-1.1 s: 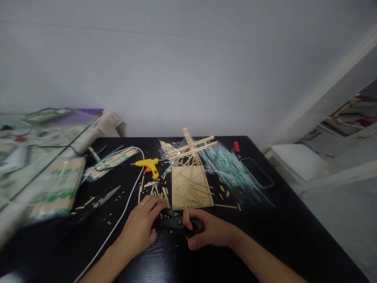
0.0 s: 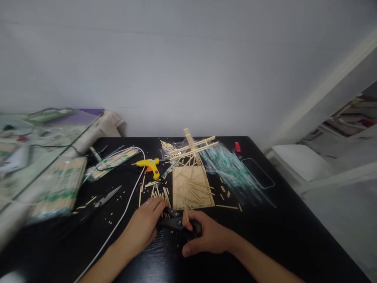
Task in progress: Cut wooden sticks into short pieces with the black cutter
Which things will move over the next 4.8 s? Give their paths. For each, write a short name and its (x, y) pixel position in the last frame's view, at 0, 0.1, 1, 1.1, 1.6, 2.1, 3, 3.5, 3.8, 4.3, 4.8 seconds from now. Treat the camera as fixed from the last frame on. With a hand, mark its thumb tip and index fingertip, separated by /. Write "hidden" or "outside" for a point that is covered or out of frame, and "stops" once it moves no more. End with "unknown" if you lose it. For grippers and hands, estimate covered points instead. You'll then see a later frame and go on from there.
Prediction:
black cutter: (176, 222) (176, 222) (171, 216) (168, 212) (169, 209) (169, 211) (169, 213) (168, 215) (168, 215) (169, 213) (171, 212)
thin wooden stick: (187, 215) (187, 215) (182, 210) (177, 204) (177, 197) (177, 201) (178, 204) (177, 207) (177, 205) (179, 203) (180, 204)
left hand: (148, 226)/(170, 211) (148, 226)/(170, 209) (153, 220)/(159, 214) (152, 216)/(157, 210) (157, 214)/(162, 206) (158, 214)/(163, 202) (157, 216)/(163, 205) (156, 218)/(164, 208) (159, 218)/(160, 217) (161, 217)/(160, 221) (168, 217)/(162, 213)
right hand: (184, 267)/(193, 230) (184, 269)/(193, 230) (188, 246)/(179, 208) (184, 229)/(182, 213) (185, 213)/(187, 216) (186, 214)/(185, 217) (187, 216)/(185, 219) (186, 218)/(189, 226) (186, 218)/(186, 224) (185, 217)/(182, 218) (185, 214)/(183, 217)

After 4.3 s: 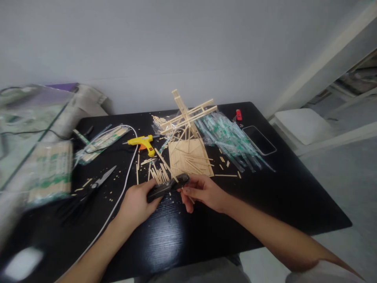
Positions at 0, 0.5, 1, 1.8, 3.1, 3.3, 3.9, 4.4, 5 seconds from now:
black cutter: (167, 187) (169, 186) (170, 188) (169, 199) (172, 192) (171, 191) (165, 178) (157, 173) (146, 172)
thin wooden stick: (175, 178) (177, 178) (176, 180) (175, 194) (186, 202) (186, 201) (188, 193) (184, 200) (184, 206)
left hand: (160, 191)/(159, 195) (167, 191)/(161, 188) (166, 195)/(163, 186) (167, 209)/(166, 195) (167, 192)/(159, 198) (167, 191)/(159, 200) (160, 179)/(152, 192) (163, 181)/(159, 185) (161, 182)/(160, 181)
right hand: (182, 191)/(180, 191) (182, 188)/(181, 190) (183, 191)/(185, 198) (187, 209)/(189, 213) (181, 205)/(173, 186) (181, 204)/(174, 185) (183, 195)/(179, 170) (181, 202)/(174, 187) (184, 217)/(176, 206)

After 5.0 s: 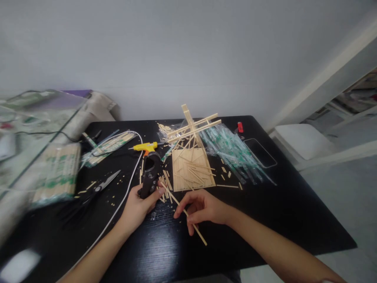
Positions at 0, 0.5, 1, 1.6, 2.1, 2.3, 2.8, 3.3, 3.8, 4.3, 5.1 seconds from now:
black cutter: (150, 177) (149, 174) (157, 180) (166, 187) (163, 182) (168, 184) (173, 190) stops
thin wooden stick: (186, 214) (199, 215) (200, 204) (193, 192) (191, 196) (190, 200) (193, 201) (194, 201) stops
short wooden stick piece: hidden (175, 195) (182, 185) (181, 190) (191, 196) (190, 200) (194, 201) (195, 202) stops
left hand: (164, 188)/(163, 187) (163, 189)/(160, 191) (170, 192)/(166, 198) (176, 198)/(170, 206) (161, 189)/(162, 188) (158, 192)/(160, 181) (161, 197)/(163, 187) (160, 196)/(164, 184) (159, 197)/(161, 191) (158, 197)/(160, 192) (157, 197)/(165, 182)
right hand: (187, 225)/(178, 213) (189, 210)/(184, 204) (188, 194)/(185, 182) (189, 185)/(184, 183) (189, 189)/(185, 188) (187, 192)/(183, 191) (186, 192)/(188, 199) (186, 191)/(189, 203) stops

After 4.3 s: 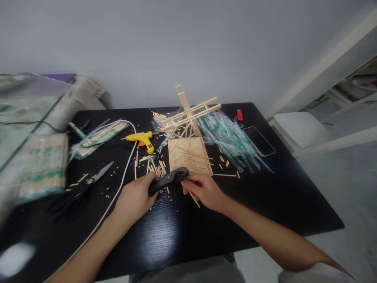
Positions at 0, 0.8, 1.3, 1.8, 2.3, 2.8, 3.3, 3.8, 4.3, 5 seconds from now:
black cutter: (168, 180) (169, 179) (170, 180) (169, 179) (166, 177) (165, 180) (157, 178) (144, 175) (144, 176) (158, 185)
thin wooden stick: (193, 196) (192, 193) (191, 194) (192, 195) (192, 194) (188, 176) (193, 174) (198, 185) (193, 178) (191, 181)
short wooden stick piece: (193, 197) (193, 195) (192, 196) (193, 196) (193, 196) (180, 197) (179, 180) (162, 178) (162, 180) (181, 196)
left hand: (154, 188)/(156, 183) (153, 188)/(161, 173) (153, 189)/(158, 182) (152, 188)/(159, 176) (157, 185)/(157, 186) (170, 189)/(169, 195) (167, 185)/(164, 190) (159, 179)/(157, 180) (157, 179)/(152, 190) (169, 192)/(162, 200)
right hand: (180, 181)/(185, 194) (181, 181)/(186, 193) (181, 181)/(186, 194) (182, 180)/(187, 195) (181, 181)/(176, 176) (182, 178)/(189, 174) (185, 174)/(191, 174) (199, 184)/(193, 167) (188, 174)/(189, 160) (184, 176)/(189, 178)

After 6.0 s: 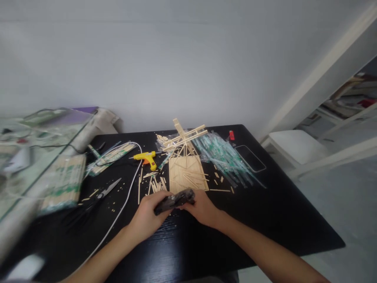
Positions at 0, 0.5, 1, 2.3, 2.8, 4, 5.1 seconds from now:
black cutter: (174, 201) (176, 195) (177, 195) (149, 191) (154, 197) (165, 202) (167, 193)
thin wooden stick: hidden hidden hidden (178, 199) (177, 198) hidden (183, 206)
left hand: (173, 205)/(175, 201) (174, 200)/(178, 197) (175, 201)/(178, 196) (144, 196)/(144, 191) (146, 203)/(148, 195) (139, 213)/(149, 207) (159, 195)/(155, 207)
right hand: (176, 205)/(175, 205) (176, 202)/(174, 200) (176, 202)/(176, 203) (174, 204)/(177, 206) (174, 204)/(176, 204) (174, 202)/(179, 206) (185, 188)/(184, 191)

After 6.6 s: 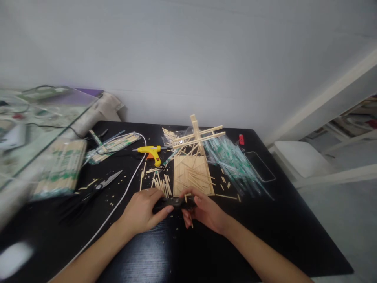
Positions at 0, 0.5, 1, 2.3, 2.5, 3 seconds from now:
thin wooden stick: (189, 211) (194, 217) (194, 216) (190, 204) (190, 205) (190, 208)
right hand: (194, 196)/(183, 197) (188, 205)/(191, 208) (194, 202)/(185, 206) (184, 199)/(186, 204) (186, 201)/(185, 205) (186, 202)/(184, 206)

